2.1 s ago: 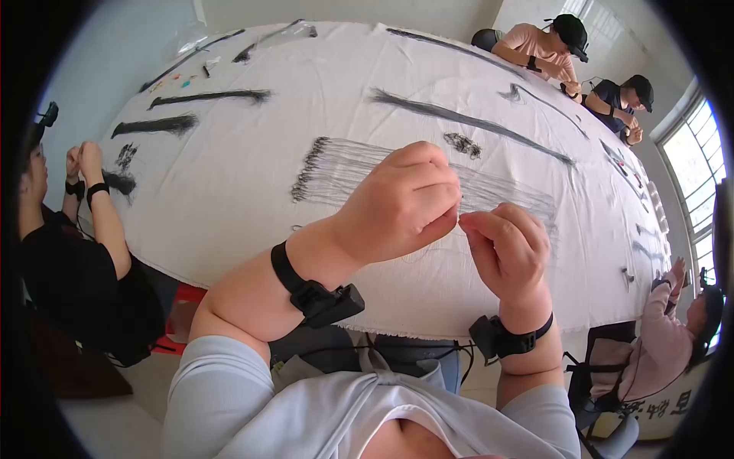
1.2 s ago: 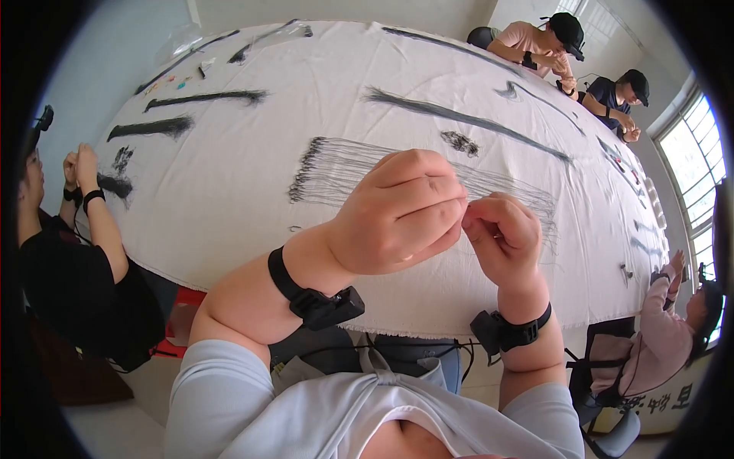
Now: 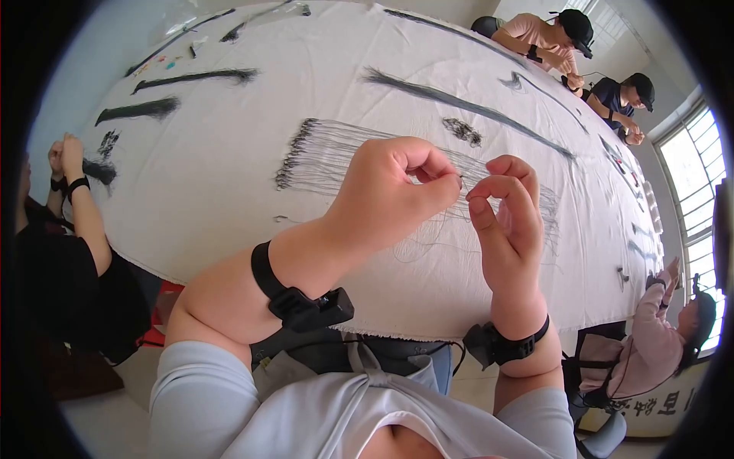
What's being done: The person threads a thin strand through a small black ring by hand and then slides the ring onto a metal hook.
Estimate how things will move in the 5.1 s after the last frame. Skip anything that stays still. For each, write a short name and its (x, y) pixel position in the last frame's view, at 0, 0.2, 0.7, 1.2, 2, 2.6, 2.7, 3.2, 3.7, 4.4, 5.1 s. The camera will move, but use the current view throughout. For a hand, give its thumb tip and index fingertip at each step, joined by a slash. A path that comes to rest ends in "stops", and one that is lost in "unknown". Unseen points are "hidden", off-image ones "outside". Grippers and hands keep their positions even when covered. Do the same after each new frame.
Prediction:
thin dark strand: (450, 218) (450, 217) (462, 218) (471, 221) (472, 218) (471, 218) (470, 218) (469, 219) (465, 208) stops
small black metal hook: (461, 178) (459, 179) (467, 183) (476, 197) (473, 203) (470, 204) (470, 204) (470, 203) (471, 203) (471, 206) (471, 188)
left hand: (445, 186)/(451, 184) (445, 184)/(449, 183) (453, 192)/(460, 189) (456, 203)/(470, 194) (458, 205)/(471, 194) (453, 210)/(471, 193) (454, 212)/(471, 196) (448, 202)/(461, 196) (449, 205)/(467, 189) (453, 212)/(469, 202) (451, 193)/(462, 190)
right hand: (479, 192)/(481, 188) (473, 196)/(472, 198) (473, 195)/(472, 183) (480, 200)/(482, 189) (480, 200)/(481, 195) (480, 200)/(479, 196) (480, 200)/(479, 196) (483, 200)/(483, 195) (481, 201)/(481, 195) (480, 204)/(479, 199) (490, 208)/(491, 205)

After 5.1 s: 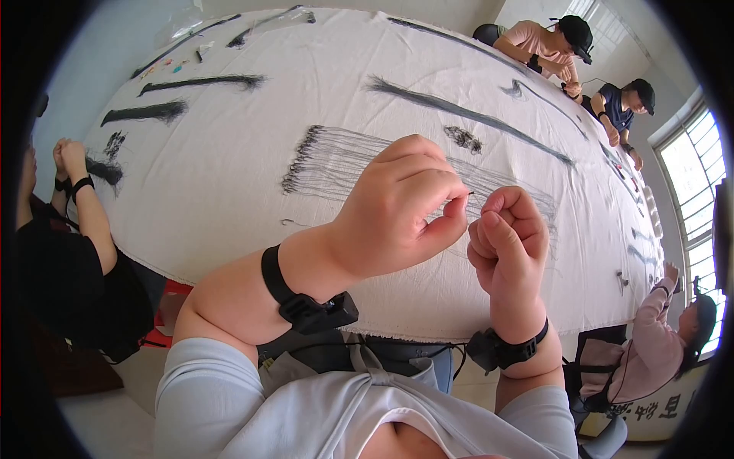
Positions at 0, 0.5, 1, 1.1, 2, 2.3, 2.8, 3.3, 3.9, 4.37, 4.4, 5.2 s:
thin dark strand: (468, 212) (465, 209) (474, 221) (474, 224) (464, 254) (457, 258) (452, 253) (450, 252) (449, 258) (450, 251) (449, 251) (473, 225)
small black metal hook: (469, 193) (469, 192) (472, 206) (472, 206) (477, 206) (469, 194) (467, 193) (466, 193) (462, 204) (465, 189) (464, 187) (469, 204)
left hand: (450, 197)/(460, 195) (454, 198)/(461, 196) (453, 223)/(461, 220) (456, 219)/(467, 218) (450, 206)/(464, 201) (448, 200)/(456, 197) (446, 199)/(457, 194) (445, 201)/(456, 196) (450, 208)/(461, 196) (447, 196)/(456, 195) (446, 194)/(455, 193) (455, 222)/(464, 218)
right hand: (488, 211)/(489, 209) (466, 218)/(469, 212) (481, 212)/(483, 207) (478, 212)/(481, 208) (475, 233)/(476, 222) (477, 214)/(475, 208) (482, 206)/(474, 213) (468, 197)/(476, 172) (470, 205)/(471, 198) (469, 207)/(474, 199) (468, 208)/(475, 200) (479, 208)/(483, 202)

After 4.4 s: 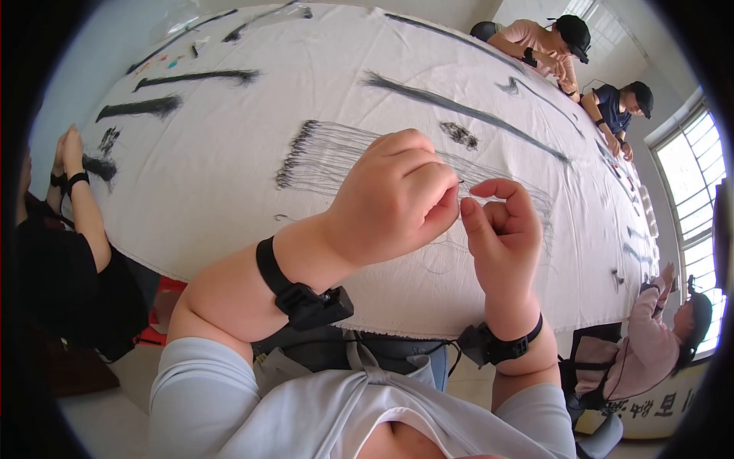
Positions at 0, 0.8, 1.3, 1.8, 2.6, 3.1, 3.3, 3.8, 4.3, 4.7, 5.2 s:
thin dark strand: (445, 247) (469, 221) (466, 227) (452, 239) (448, 254) (448, 254) (463, 206) (455, 245) (464, 237) (468, 238) (460, 241)
small black metal hook: (461, 182) (465, 200) (472, 197) (461, 181) (467, 194) (465, 198) (465, 199) (464, 192) (470, 198) (475, 202) (481, 223)
left hand: (443, 189)/(451, 188) (451, 218)/(461, 214) (445, 197)/(455, 197) (440, 186)/(452, 184) (443, 203)/(451, 200) (447, 205)/(452, 201) (452, 206)/(459, 193) (443, 197)/(451, 198) (442, 211)/(449, 209) (449, 202)/(456, 202) (449, 218)/(461, 217)
right hand: (465, 204)/(471, 195) (476, 203)/(479, 198) (472, 222)/(478, 216) (469, 202)/(466, 195) (489, 196)/(473, 211) (470, 199)/(470, 193) (474, 201)/(474, 199) (469, 205)/(477, 199) (479, 209)/(478, 202) (470, 223)/(474, 218) (461, 249)/(470, 238)

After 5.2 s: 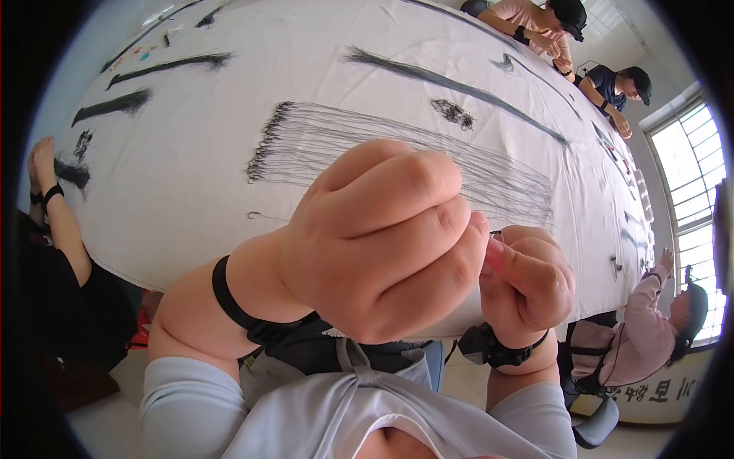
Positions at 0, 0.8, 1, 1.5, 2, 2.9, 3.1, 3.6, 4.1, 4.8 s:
thin dark strand: (464, 247) (448, 252) (455, 246) (462, 248) (451, 250) (452, 260) (451, 260) (458, 242) (474, 244) (469, 250)
small black metal hook: (494, 232) (467, 178) (466, 177) (473, 192) (470, 184) (462, 201) (461, 202) (468, 183) (473, 189) (480, 197)
left hand: (452, 223)/(470, 225) (437, 184)/(452, 187) (437, 186)/(454, 186) (444, 201)/(457, 201) (443, 195)/(455, 197) (447, 206)/(455, 198) (445, 206)/(454, 199) (442, 194)/(450, 196) (451, 220)/(459, 218) (444, 194)/(456, 198)
right hand: (464, 254)/(478, 247) (483, 188)/(481, 185) (474, 194)/(473, 190) (485, 214)/(475, 220) (472, 193)/(475, 174) (469, 201)/(473, 195) (468, 202)/(470, 197) (474, 206)/(485, 201) (487, 207)/(495, 202) (477, 227)/(488, 229)

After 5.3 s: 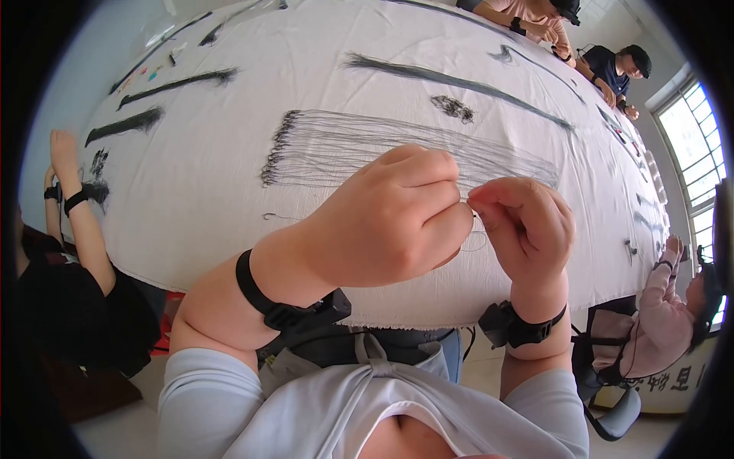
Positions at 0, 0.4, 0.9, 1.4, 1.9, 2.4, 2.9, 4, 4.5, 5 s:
thin dark strand: (476, 235) (465, 239) hidden hidden hidden hidden hidden hidden hidden (457, 237)
small black metal hook: (464, 200) (471, 193) (481, 221) (487, 233) (487, 242) (488, 241) (487, 241) hidden (486, 231) (455, 159)
left hand: (444, 219)/(456, 216) (435, 189)/(447, 191) (459, 226)/(460, 217) (458, 243)/(466, 233) (457, 246)/(465, 239) stops
right hand: (475, 201)/(483, 198) (460, 227)/(469, 223) (453, 261)/(467, 244) unknown

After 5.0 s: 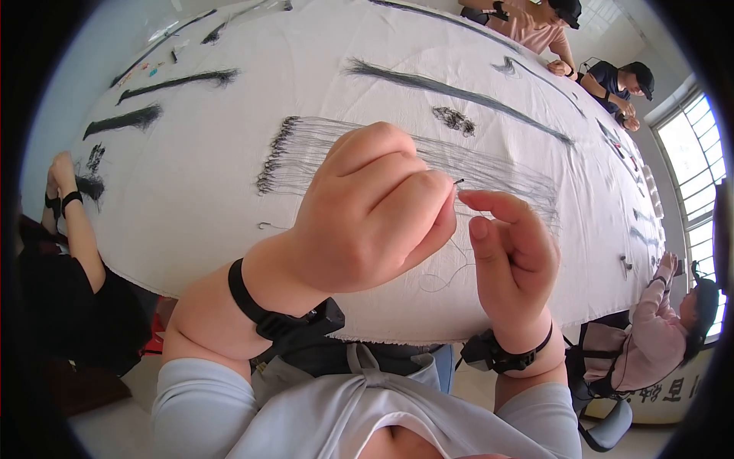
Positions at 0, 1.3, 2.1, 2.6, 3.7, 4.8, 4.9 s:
thin dark strand: (456, 262) (451, 235) (454, 224) (455, 233) (473, 244) (486, 249) (472, 225)
small black metal hook: (459, 181) (455, 175) (458, 178) (460, 184) hidden (480, 228) (474, 209)
left hand: (425, 182)/(445, 182) (430, 181)/(444, 183) (434, 187)/(445, 189) (443, 188)/(444, 192) (442, 212)/(459, 218) (439, 225)/(459, 218) (433, 209)/(452, 205)
right hand: (473, 222)/(470, 205) (481, 202)/(471, 193) (464, 207)/(464, 208) (468, 205)/(475, 195) (472, 211)/(477, 209) (477, 273)/(487, 246) (477, 247)/(479, 225)

